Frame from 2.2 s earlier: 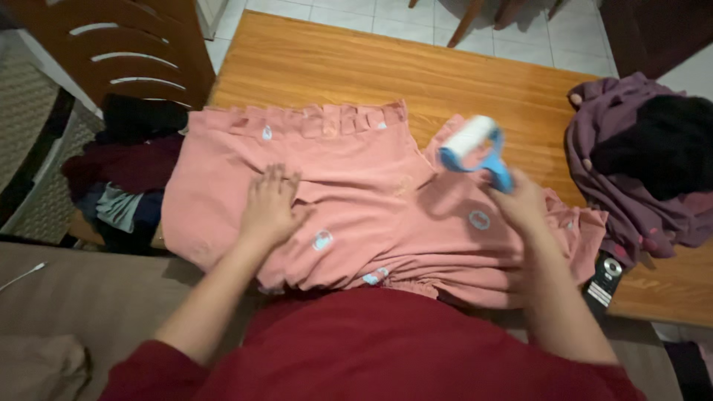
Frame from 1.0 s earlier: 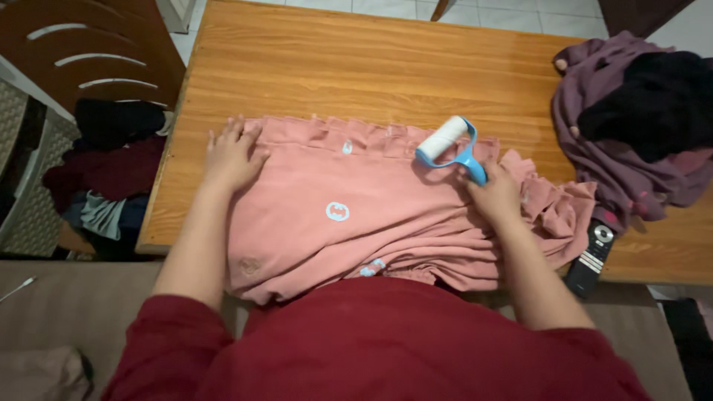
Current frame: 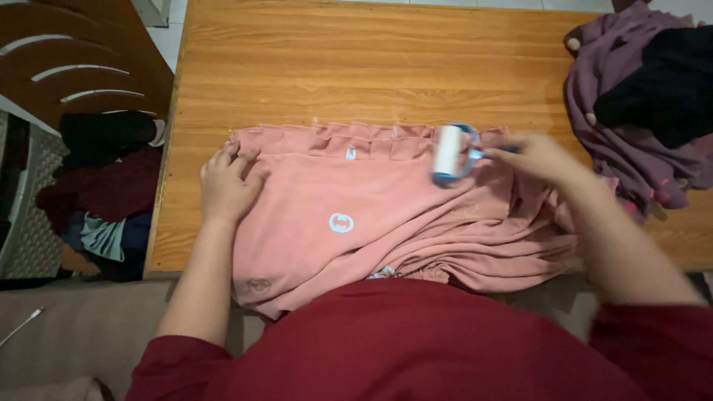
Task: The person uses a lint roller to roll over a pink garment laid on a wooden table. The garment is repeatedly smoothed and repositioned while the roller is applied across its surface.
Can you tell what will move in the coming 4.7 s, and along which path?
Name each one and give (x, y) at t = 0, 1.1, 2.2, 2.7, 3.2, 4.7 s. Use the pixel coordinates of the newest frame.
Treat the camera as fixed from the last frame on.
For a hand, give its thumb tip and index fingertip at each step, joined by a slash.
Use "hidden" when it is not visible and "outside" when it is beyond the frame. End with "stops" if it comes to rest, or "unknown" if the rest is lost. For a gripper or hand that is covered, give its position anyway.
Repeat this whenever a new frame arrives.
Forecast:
blue and white lint roller: (461, 154) (471, 168) (442, 180) (440, 192) (393, 181) (391, 144)
pink ruffled shorts: (396, 214) (416, 221) (381, 184) (396, 183) stops
left hand: (268, 173)/(256, 153) (271, 218)/(258, 214) (284, 210)/(260, 175) (334, 237)/(313, 187) (338, 241)/(308, 180) (390, 211)/(349, 147)
right hand: (489, 157)/(480, 145) (495, 191)/(496, 184) (459, 203)/(458, 172) (470, 198)/(460, 183) (417, 189)/(411, 169) (411, 159)/(409, 142)

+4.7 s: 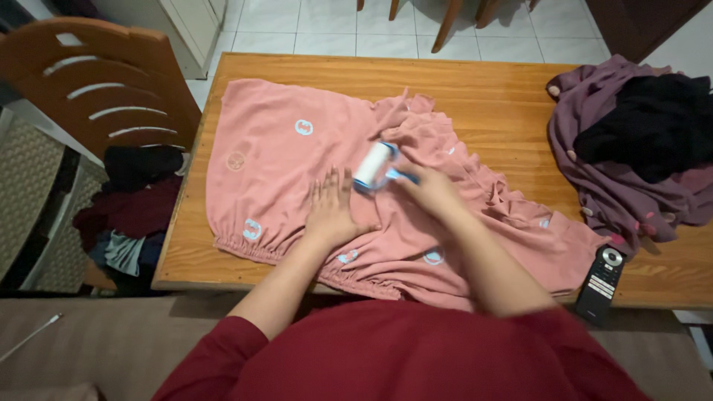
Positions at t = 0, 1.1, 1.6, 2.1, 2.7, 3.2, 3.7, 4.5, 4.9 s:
blue and white lint roller: (381, 167) (438, 149) (512, 234) (400, 229) (401, 212) (485, 213) (356, 193) (487, 260) (426, 263)
pink ruffled shorts: (379, 200) (358, 165) (369, 190) (369, 189) (369, 189) (369, 189) (369, 189) (369, 189) (360, 201)
left hand: (377, 229)/(344, 168) (351, 199)/(337, 175) (383, 294)/(381, 284) (350, 246)/(356, 202) (372, 259)/(352, 195) (367, 261)/(348, 199) (368, 261)/(343, 198) (241, 214)/(241, 198) (218, 240)/(222, 221)
right hand: (397, 181)/(397, 167) (459, 173)/(461, 164) (531, 260)/(544, 248) (422, 231)/(416, 215) (425, 215)/(419, 198) (514, 216)/(503, 202) (376, 194)/(371, 177) (507, 290)/(512, 256) (458, 275)/(451, 261)

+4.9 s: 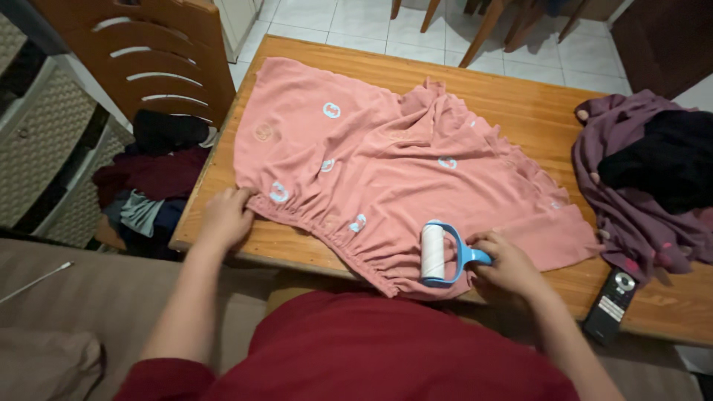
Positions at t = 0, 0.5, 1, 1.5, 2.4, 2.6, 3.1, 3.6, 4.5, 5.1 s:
blue and white lint roller: (446, 254) (687, 127) (441, 203) (537, 207) (688, 139) (549, 183) (435, 161) (448, 200) (438, 154) (514, 174)
pink ruffled shorts: (390, 184) (391, 203) (368, 175) (369, 180) (382, 175) (372, 177) stops
left hand: (247, 209)/(253, 192) (201, 105)/(207, 95) (331, 206)/(315, 169) (333, 215)/(321, 180) (432, 250)/(448, 220) (441, 265)/(445, 258) (406, 218)/(397, 165) (401, 216)/(393, 168) (405, 209)/(404, 180) (453, 168)/(441, 122)
right hand: (477, 269)/(471, 254) (598, 169)/(603, 153) (468, 224)/(469, 202) (542, 234)/(548, 233) (656, 173)/(681, 174) (572, 213)/(581, 196) (440, 182)/(441, 164) (459, 221)/(460, 207) (443, 173)/(445, 157) (524, 194)/(526, 178)

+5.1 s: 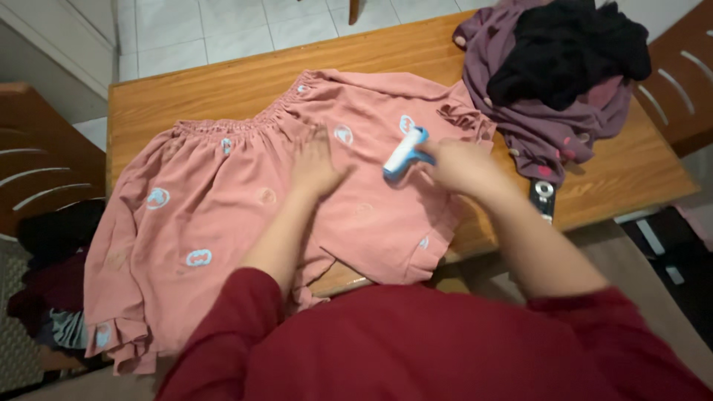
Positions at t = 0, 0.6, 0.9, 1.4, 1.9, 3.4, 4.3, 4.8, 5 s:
blue and white lint roller: (409, 154) (410, 133) (466, 165) (380, 103) (457, 171) (127, 239) (136, 175) (283, 207) (326, 216)
left hand: (355, 166)/(322, 125) (358, 181)/(325, 131) (362, 183)/(331, 133) (353, 191)/(327, 141) (283, 186)/(280, 172) (151, 261)/(123, 246) (218, 242)/(149, 207) (214, 240)/(173, 211) (220, 221)/(180, 201)
right hand: (424, 171)/(422, 152) (430, 148)/(429, 131) (489, 182)/(488, 161) (395, 114)/(396, 96) (479, 192)/(482, 172) (146, 248)/(134, 228) (152, 181)/(152, 166) (307, 219)/(300, 199) (344, 227)/(339, 201)

